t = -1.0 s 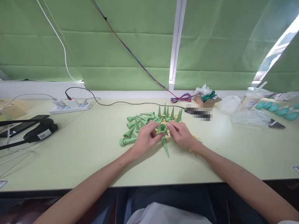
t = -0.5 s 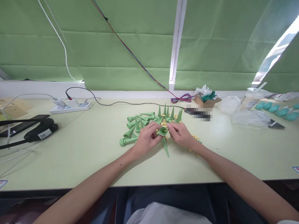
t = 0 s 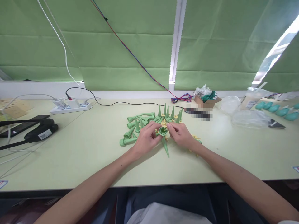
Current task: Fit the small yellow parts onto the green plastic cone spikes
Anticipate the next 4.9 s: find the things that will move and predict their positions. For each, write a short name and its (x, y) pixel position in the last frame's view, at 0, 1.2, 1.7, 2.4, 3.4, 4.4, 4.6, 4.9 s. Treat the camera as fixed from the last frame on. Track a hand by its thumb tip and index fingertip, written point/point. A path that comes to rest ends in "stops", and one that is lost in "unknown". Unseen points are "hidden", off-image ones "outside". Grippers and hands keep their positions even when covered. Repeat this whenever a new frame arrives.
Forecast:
green plastic cone spike: (163, 131) (162, 126) (161, 124) (162, 127) (164, 131) (164, 130) (164, 128) (163, 128)
left hand: (158, 134)/(162, 131) (164, 127)/(161, 134) (165, 130)/(160, 134) (166, 132)/(159, 136) (165, 134)/(165, 133) (165, 134)/(165, 135) (166, 134)/(163, 137) (167, 133)/(162, 138)

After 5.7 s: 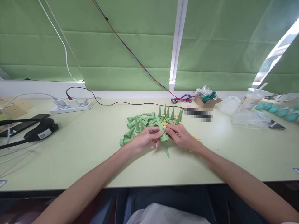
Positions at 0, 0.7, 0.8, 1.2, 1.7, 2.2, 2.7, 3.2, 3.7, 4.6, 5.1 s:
small yellow plastic part: (165, 129) (165, 130) (165, 130) (166, 130) (166, 129) (166, 129) (165, 129) (164, 129) (165, 129) (165, 135) (165, 136)
left hand: (165, 132)/(163, 137) (167, 133)/(160, 139) (167, 134)/(160, 140) (165, 136)/(164, 138) (164, 136)/(167, 133) (167, 133)/(161, 139) (166, 132)/(163, 136) (167, 132)/(163, 137) (167, 131)/(166, 134) (167, 129)/(165, 129) (167, 130)/(163, 133)
right hand: (165, 128)/(172, 137) (166, 128)/(172, 137) (166, 128)/(173, 136) (166, 127)/(175, 137) (166, 126)/(174, 136) (166, 126)/(173, 135) (166, 128)/(174, 135) (166, 128)/(173, 135) (166, 127)/(173, 135) (159, 138)/(171, 142) (160, 141)/(171, 143)

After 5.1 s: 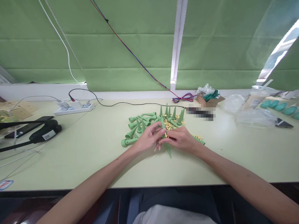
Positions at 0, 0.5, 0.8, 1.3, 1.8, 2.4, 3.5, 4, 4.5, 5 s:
left hand: (168, 130)/(165, 133) (168, 130)/(165, 133) (166, 126)/(166, 131) (166, 126)/(166, 132) (166, 126)/(165, 132) (166, 127)/(164, 134) (167, 127)/(162, 136) (163, 123)/(159, 129) (166, 127)/(164, 126) (165, 128)/(162, 132)
right hand: (161, 141)/(172, 143) (161, 141)/(172, 143) (161, 140)/(173, 143) (160, 140)/(174, 143) (160, 141)/(173, 143) (159, 141)/(172, 143) (159, 141)/(171, 143) (170, 122)/(175, 131) (172, 126)/(170, 128) (170, 135)/(168, 134)

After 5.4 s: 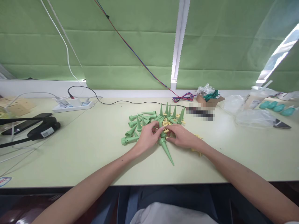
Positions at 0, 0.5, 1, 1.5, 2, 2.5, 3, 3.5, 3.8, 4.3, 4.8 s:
small yellow plastic part: (166, 131) (167, 130) (168, 128) (167, 124) (166, 126) (165, 126) (164, 125) (166, 125) stops
left hand: (164, 127)/(159, 132) (164, 130)/(160, 134) (162, 130)/(160, 133) (165, 129)/(162, 129) (165, 131)/(165, 134) (164, 129)/(166, 130) (162, 127)/(164, 130) (162, 126)/(163, 130) (161, 126)/(162, 130) (162, 126)/(162, 130) (160, 123)/(160, 125)
right hand: (167, 138)/(166, 136) (170, 133)/(168, 134) (170, 128)/(169, 131) (168, 124)/(169, 127) (167, 125)/(169, 130) (166, 125)/(169, 130) (167, 125)/(164, 126) (168, 124)/(166, 128) stops

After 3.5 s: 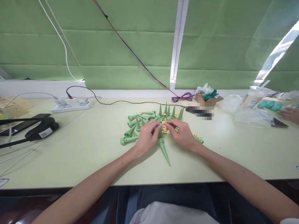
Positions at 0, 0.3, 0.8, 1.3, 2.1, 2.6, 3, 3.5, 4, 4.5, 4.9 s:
green plastic cone spike: (160, 131) (160, 131) (160, 131) (160, 130) (158, 129) (155, 121) (156, 123) (158, 122) stops
left hand: (161, 126)/(162, 130) (161, 126)/(161, 130) (161, 126)/(161, 130) (159, 123)/(159, 125) (161, 130)/(159, 134) (159, 123)/(158, 125) (159, 124)/(160, 125) (161, 125)/(161, 126) stops

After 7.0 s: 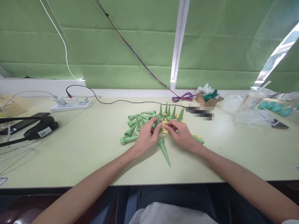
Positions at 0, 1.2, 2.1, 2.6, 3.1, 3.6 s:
right hand: (165, 126)/(166, 130) (165, 125)/(164, 125) (165, 126)/(170, 134) (166, 124)/(170, 136) (164, 129)/(164, 127) (164, 128)/(165, 131)

